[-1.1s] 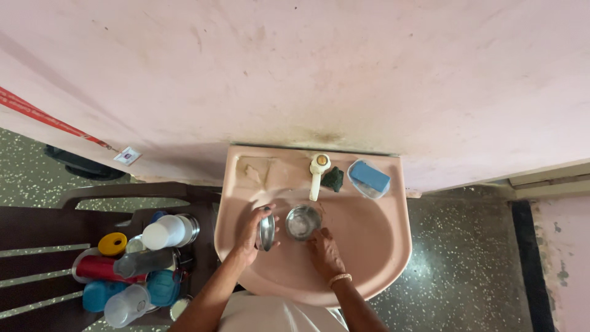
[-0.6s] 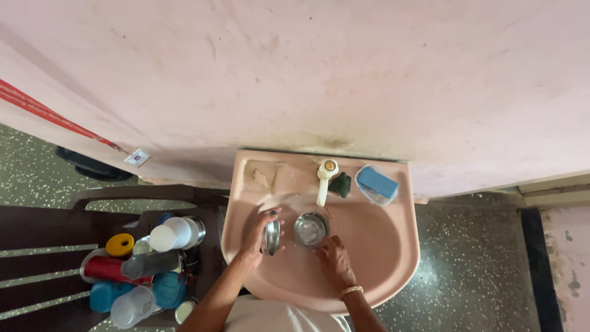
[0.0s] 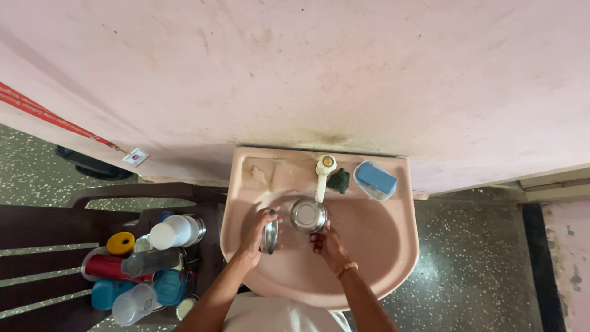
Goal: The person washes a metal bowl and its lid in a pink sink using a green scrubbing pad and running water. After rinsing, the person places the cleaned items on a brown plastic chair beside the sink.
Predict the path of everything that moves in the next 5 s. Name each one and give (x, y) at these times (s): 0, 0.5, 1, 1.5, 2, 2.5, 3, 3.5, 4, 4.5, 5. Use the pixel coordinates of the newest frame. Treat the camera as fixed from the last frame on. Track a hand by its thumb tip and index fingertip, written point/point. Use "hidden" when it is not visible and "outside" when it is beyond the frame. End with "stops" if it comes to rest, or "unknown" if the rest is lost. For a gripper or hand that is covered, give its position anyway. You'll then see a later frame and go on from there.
steel bowl: (309, 216) (319, 214) (312, 225) (310, 220) (309, 229) (333, 250) (338, 258) (333, 262) (328, 234) (387, 235) (393, 226)
round steel lid: (270, 235) (285, 235) (297, 234) (297, 224) (300, 229) (326, 250) (324, 257) (324, 264) (310, 234) (270, 216) (308, 206)
white tap knob with gold cap: (327, 162) (327, 162) (327, 162) (325, 161) (328, 167) (331, 174) stops
left hand: (274, 216)/(278, 210) (293, 214)/(289, 211) (297, 206)/(316, 213) (300, 197)/(315, 206) (316, 246)/(302, 201) (337, 276)/(330, 220) (348, 289)/(325, 235) (339, 292)/(327, 233) (317, 264)/(304, 213) (307, 234)/(311, 191) (319, 226)/(323, 175)
right hand: (327, 222)/(316, 232) (322, 235)/(327, 235) (315, 246)/(320, 242) (336, 181)/(315, 167) (319, 160)/(334, 156) (340, 231)/(324, 231) (350, 236)/(334, 230) (333, 291)/(320, 228) (323, 255)/(325, 214) (370, 261)/(342, 211) (404, 268)/(367, 202)

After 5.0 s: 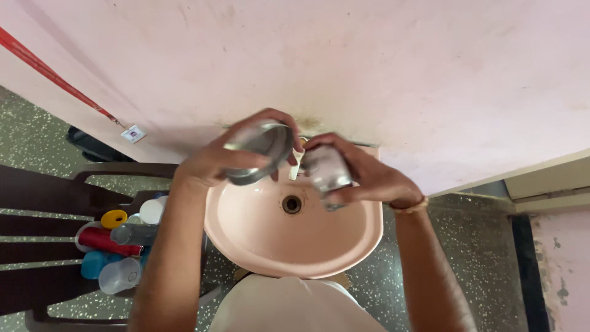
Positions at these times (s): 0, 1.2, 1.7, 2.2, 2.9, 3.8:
steel bowl: (328, 173) (255, 220) (160, 245) (92, 270) (75, 270) (118, 177)
round steel lid: (259, 153) (208, 228) (135, 267) (101, 276) (69, 279) (115, 177)
left hand: (265, 167)/(276, 131) (223, 242)/(206, 210) (128, 259)/(140, 247) (89, 268)/(103, 252) (70, 265)/(76, 258) (85, 315)/outside
right hand: (332, 204)/(311, 157) (246, 238)/(255, 199) (155, 263)/(155, 224) (100, 294)/(77, 254) (78, 293)/(46, 256) (114, 177)/(115, 166)

